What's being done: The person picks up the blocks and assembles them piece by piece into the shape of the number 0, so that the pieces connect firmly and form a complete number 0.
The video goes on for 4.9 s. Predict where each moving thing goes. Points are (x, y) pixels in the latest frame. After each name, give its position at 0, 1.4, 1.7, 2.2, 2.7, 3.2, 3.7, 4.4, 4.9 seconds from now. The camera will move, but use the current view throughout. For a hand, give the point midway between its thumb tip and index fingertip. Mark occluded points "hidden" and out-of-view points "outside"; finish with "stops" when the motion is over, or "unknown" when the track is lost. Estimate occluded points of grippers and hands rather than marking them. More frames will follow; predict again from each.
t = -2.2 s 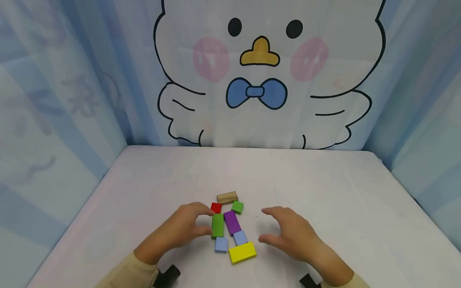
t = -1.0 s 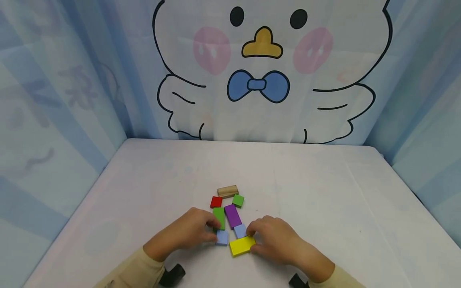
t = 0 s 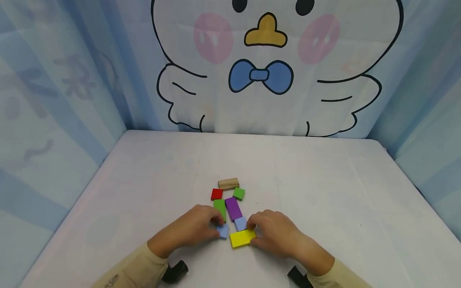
yellow rectangular block: (243, 238) (236, 243) (235, 243) (232, 243) (230, 242) (229, 241) (226, 240) (220, 239) (219, 238)
light blue square block: (223, 231) (220, 226) (217, 227) (215, 228) (214, 229) (214, 229) (211, 228) (207, 225) (207, 223)
left hand: (225, 231) (222, 226) (222, 228) (219, 229) (218, 229) (216, 229) (215, 227) (211, 225) (210, 223)
right hand: (250, 234) (242, 242) (241, 241) (238, 242) (237, 242) (235, 241) (232, 240) (227, 239) (226, 238)

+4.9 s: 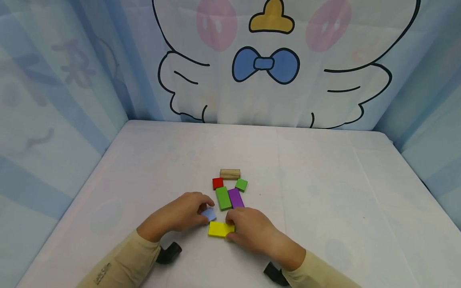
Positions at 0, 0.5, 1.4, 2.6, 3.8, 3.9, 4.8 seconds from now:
light blue square block: (242, 214) (242, 214) (242, 214) (242, 214) (237, 212) (234, 210) (230, 210)
purple rectangular block: (236, 199) (236, 199) (236, 199) (236, 199) (231, 195) (231, 194) (231, 190)
left hand: (213, 215) (214, 215) (217, 223) stops
right hand: (228, 230) (228, 230) (228, 230) (233, 226) (239, 209) (236, 208) (232, 208)

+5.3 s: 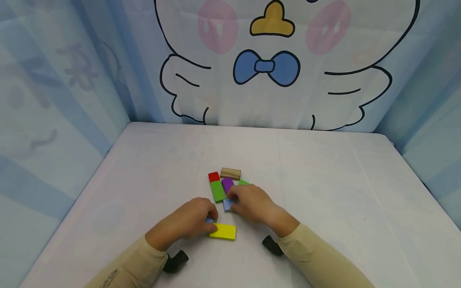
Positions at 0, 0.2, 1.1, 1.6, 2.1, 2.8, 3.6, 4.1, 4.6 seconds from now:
light blue square block: (228, 205) (228, 203) (238, 207) (237, 207) (238, 209) (239, 216) stops
right hand: (230, 202) (230, 201) (238, 205) (238, 206) (238, 208) (239, 216) (239, 219) stops

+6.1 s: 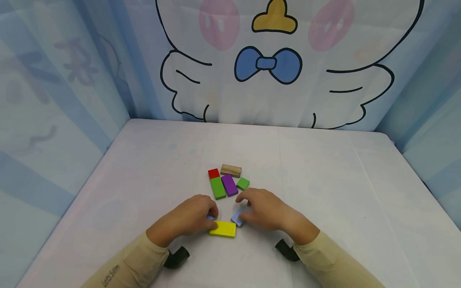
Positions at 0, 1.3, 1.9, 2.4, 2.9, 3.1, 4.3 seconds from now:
right hand: (240, 208) (236, 188) (229, 183) (229, 183) (229, 183) (229, 184) (235, 183)

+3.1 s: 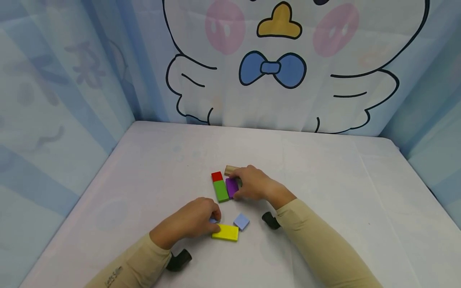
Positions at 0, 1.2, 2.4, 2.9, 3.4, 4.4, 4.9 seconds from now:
purple rectangular block: (233, 188) (239, 188) (248, 200) stops
right hand: (232, 186) (238, 186) (248, 198) stops

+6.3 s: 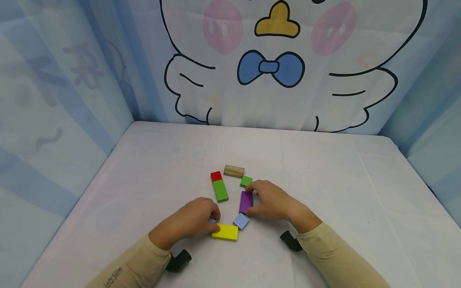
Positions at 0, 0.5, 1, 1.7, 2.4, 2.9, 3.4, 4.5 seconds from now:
right hand: (247, 200) (247, 200) (247, 201) (247, 201) (247, 201) (247, 201) (247, 200) (248, 179)

